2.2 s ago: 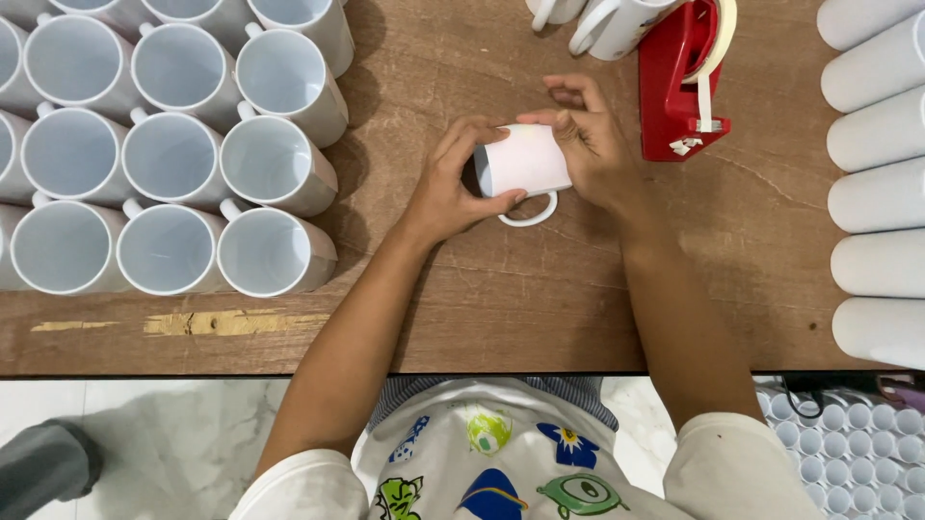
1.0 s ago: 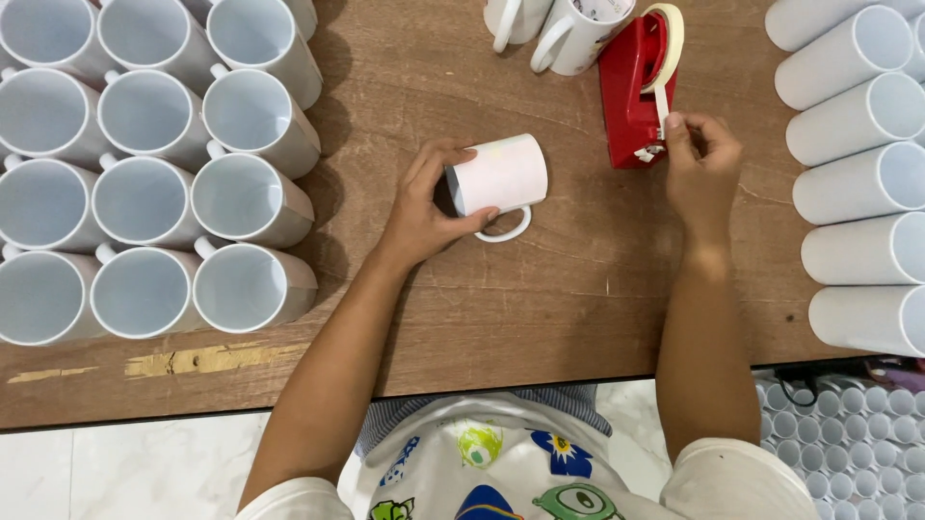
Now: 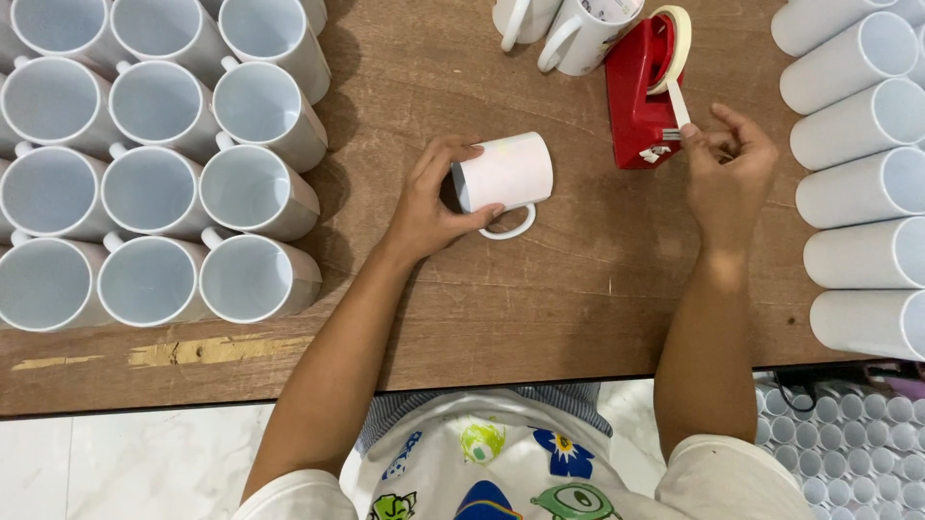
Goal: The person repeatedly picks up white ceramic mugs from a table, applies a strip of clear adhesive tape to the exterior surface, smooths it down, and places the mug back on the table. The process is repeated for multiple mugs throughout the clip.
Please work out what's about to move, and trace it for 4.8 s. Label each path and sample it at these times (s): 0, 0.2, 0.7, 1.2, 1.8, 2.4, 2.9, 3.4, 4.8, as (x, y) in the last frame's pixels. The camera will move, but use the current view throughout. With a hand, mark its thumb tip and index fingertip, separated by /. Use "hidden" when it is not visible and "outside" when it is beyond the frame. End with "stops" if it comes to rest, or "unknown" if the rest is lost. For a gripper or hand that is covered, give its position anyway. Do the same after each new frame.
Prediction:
short strip of adhesive tape: (682, 118) (679, 127) (673, 145) (680, 155) (531, 196) (503, 201) hidden hidden hidden
left hand: (502, 209)/(480, 155) (501, 209)/(480, 155) (500, 210)/(479, 159) (501, 209)/(480, 156) (498, 201)/(475, 144) (501, 203)/(476, 147) (498, 202)/(474, 146) (495, 198)/(463, 132) (498, 202)/(483, 147)
right hand: (689, 125)/(709, 110) (684, 133)/(721, 113) (674, 147)/(710, 119) (684, 153)/(719, 116) (536, 186)/(564, 175) (511, 196)/(555, 191) (513, 197)/(553, 184) (512, 201)/(546, 168) (516, 194)/(546, 146)

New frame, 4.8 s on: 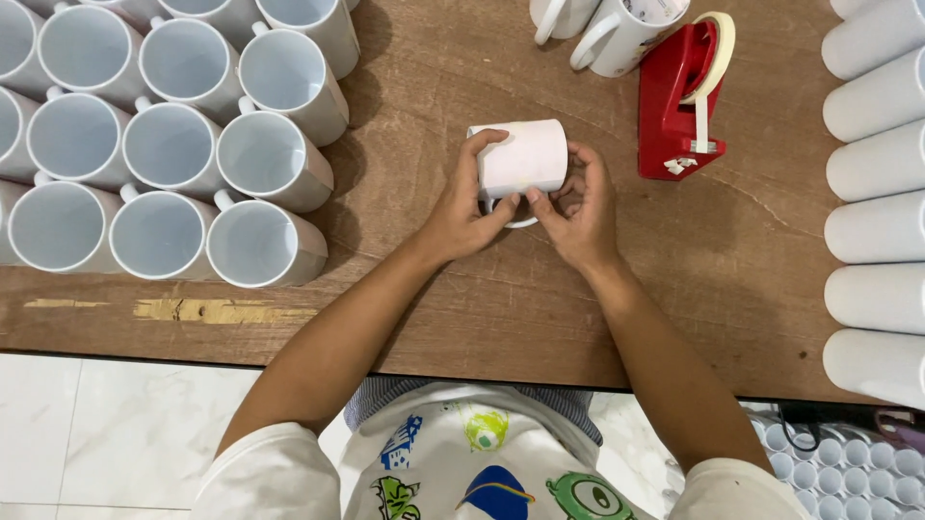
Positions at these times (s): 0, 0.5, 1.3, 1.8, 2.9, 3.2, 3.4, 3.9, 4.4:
left hand: (511, 197)/(501, 140) (517, 197)/(508, 142) (511, 196)/(506, 142) (510, 191)/(503, 141) (511, 188)/(508, 148) stops
right hand: (530, 191)/(567, 146) (527, 190)/(566, 145) (523, 195)/(563, 145) (521, 188)/(557, 143) (533, 183)/(558, 156) stops

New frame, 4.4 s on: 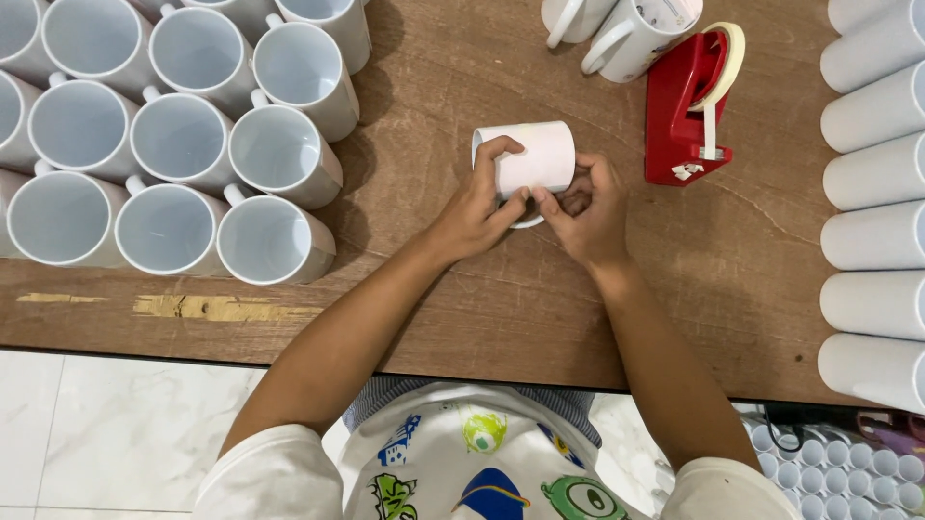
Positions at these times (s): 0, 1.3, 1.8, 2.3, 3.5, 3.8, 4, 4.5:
white mug wrapped in pale pink paper: (526, 159) (527, 159) (526, 158) (526, 160) (544, 172) (542, 171) (544, 171) (547, 177)
left hand: (520, 191)/(517, 153) (522, 193)/(518, 149) (519, 190)/(513, 149) (521, 192)/(516, 146) (521, 204)/(521, 158) (520, 198)/(523, 158) (521, 198)/(532, 164) (528, 205)/(545, 179)
right hand: (537, 188)/(569, 163) (538, 189)/(567, 163) (540, 184)/(568, 157) (536, 176)/(567, 153) (551, 209)/(630, 134) (554, 211)/(619, 135) (556, 211)/(616, 133) (549, 204)/(615, 136)

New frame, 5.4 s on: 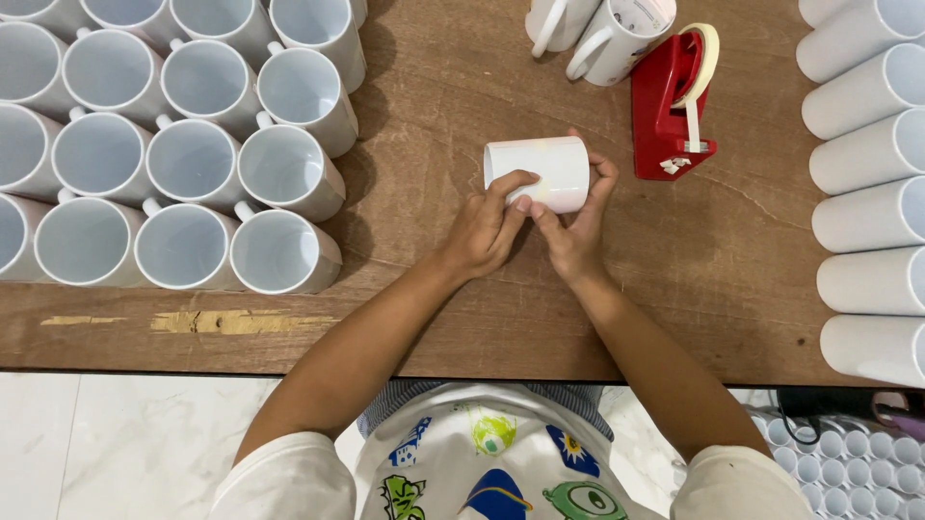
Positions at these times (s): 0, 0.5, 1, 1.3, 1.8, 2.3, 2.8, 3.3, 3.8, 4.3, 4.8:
white mug wrapped in pale pink paper: (536, 175) (538, 178) (538, 178) (537, 177) (542, 182) (538, 186) (522, 192) stops
left hand: (520, 203)/(535, 179) (519, 205)/(535, 187) (520, 206)/(537, 187) (521, 205)/(534, 185) (531, 209)/(547, 189) (522, 204)/(512, 158) (505, 183)/(498, 132) (509, 187)/(503, 141) (510, 195)/(513, 153) (516, 200)/(524, 163) (525, 205)/(535, 176)
right hand: (530, 211)/(583, 156) (540, 201)/(593, 134) (547, 198)/(573, 140) (541, 201)/(568, 134) (556, 193)/(577, 152) (542, 205)/(571, 143) (519, 222)/(569, 136) (527, 216)/(568, 134) (535, 214)/(569, 130) (532, 207)/(568, 133) (536, 197)/(581, 138)

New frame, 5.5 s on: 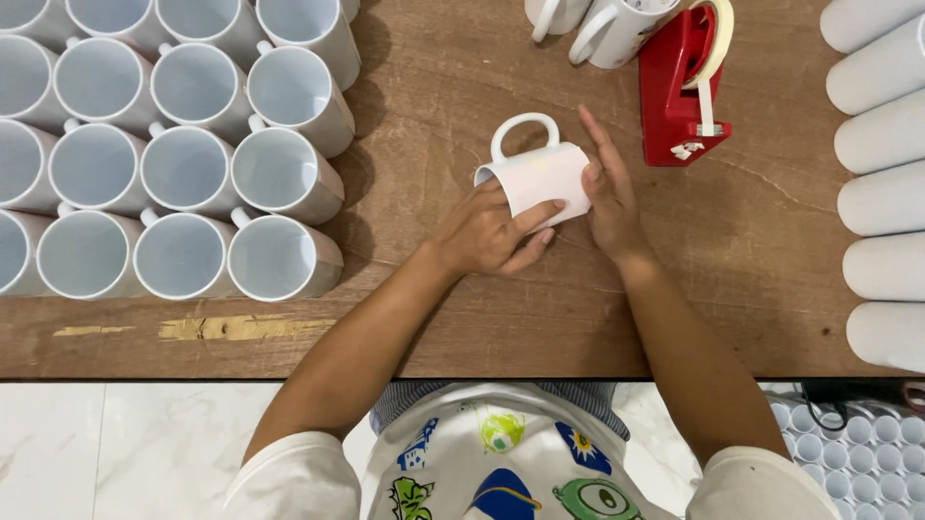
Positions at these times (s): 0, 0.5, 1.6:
left hand: (548, 230)/(567, 201) (512, 186)/(507, 152) (532, 203)/(513, 149)
right hand: (586, 173)/(585, 115) (569, 191)/(606, 111) (532, 205)/(593, 115)

